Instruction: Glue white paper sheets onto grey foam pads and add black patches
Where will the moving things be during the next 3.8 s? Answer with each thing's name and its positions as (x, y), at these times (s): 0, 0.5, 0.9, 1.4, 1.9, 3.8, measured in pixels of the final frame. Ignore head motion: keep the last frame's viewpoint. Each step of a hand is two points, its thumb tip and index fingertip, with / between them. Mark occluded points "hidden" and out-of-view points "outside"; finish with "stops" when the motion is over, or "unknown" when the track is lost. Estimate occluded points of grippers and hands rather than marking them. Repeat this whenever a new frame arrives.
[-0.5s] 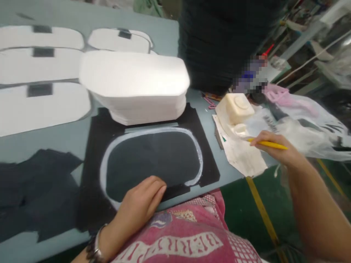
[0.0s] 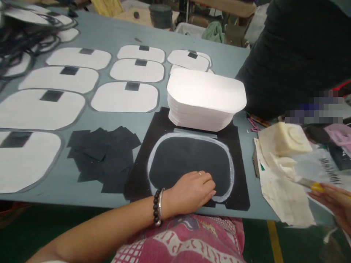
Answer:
yellow-handled glue brush: (327, 158) (330, 114) (183, 65) (188, 41) (215, 50) (194, 86)
left hand: (214, 194)/(210, 192) (218, 126)/(221, 110) (216, 131)/(218, 113) stops

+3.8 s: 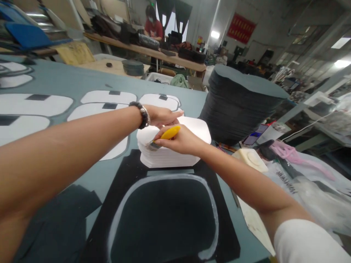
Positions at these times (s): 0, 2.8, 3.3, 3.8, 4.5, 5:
yellow-handled glue brush: (164, 137) (222, 169) (234, 208) (225, 209) (220, 205) (222, 204)
white oval paper sheet: (174, 134) (135, 120) (165, 232) (167, 222) (167, 219) (171, 218)
right hand: (158, 142)/(156, 144) (210, 169)/(214, 163) (218, 216)/(226, 207) (213, 217)/(217, 212) (212, 214)/(212, 210) (212, 215)/(212, 212)

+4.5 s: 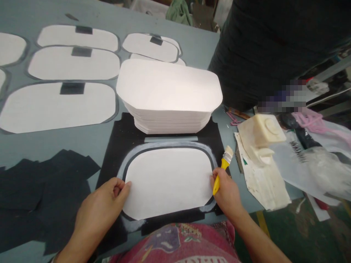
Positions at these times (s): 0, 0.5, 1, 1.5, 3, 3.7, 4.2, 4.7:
yellow-handled glue brush: (222, 171) (224, 170) (220, 164) (221, 165) (193, 158) (195, 146) (205, 154) (206, 175)
right hand: (213, 178)/(213, 175) (213, 178)/(213, 176) (218, 178)/(213, 170) (218, 177)/(214, 171) (183, 169)/(184, 166) (184, 142)/(189, 149) (196, 153)/(202, 152) (196, 181)/(194, 166)

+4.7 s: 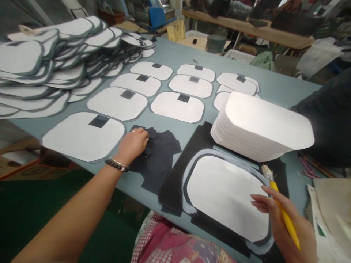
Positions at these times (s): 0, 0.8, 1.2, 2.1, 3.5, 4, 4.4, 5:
yellow-handled glue brush: (280, 202) (247, 182) (273, 191) (250, 172) (193, 184) (219, 144) (232, 150) (244, 159)
small black patch: (144, 141) (215, 169) (242, 187) (234, 170) stops
left hand: (148, 138)/(147, 141) (208, 177)/(211, 177) (236, 179)/(229, 185) (230, 167)/(222, 165) (231, 210)/(236, 202) (232, 201)/(234, 196) (227, 203)/(234, 195) (223, 200)/(232, 193)
right hand: (266, 201)/(263, 188) (227, 189)/(234, 184) (256, 193)/(262, 191) (241, 177)/(240, 172) (191, 186)/(191, 188) (212, 146)/(213, 153) (233, 149)/(232, 156) (242, 157)/(241, 163)

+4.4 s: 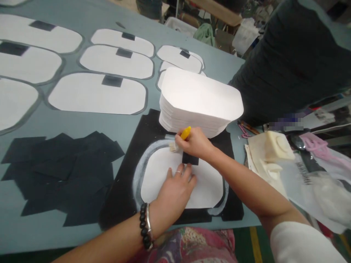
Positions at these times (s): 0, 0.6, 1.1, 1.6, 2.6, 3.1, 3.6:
yellow-handled glue brush: (182, 138) (195, 144) (238, 166) (245, 194) (225, 147) (136, 212) (173, 173)
left hand: (188, 190)/(194, 179) (184, 189)/(192, 178) (187, 190)/(194, 176) (190, 191)/(195, 175) (191, 197)/(197, 178) unknown
right hand: (182, 137)/(183, 144) (193, 142)/(193, 148) (230, 159)/(232, 169) (238, 183)/(240, 197) (219, 141)/(222, 151) (121, 236)/(137, 227) (176, 194)/(173, 190)

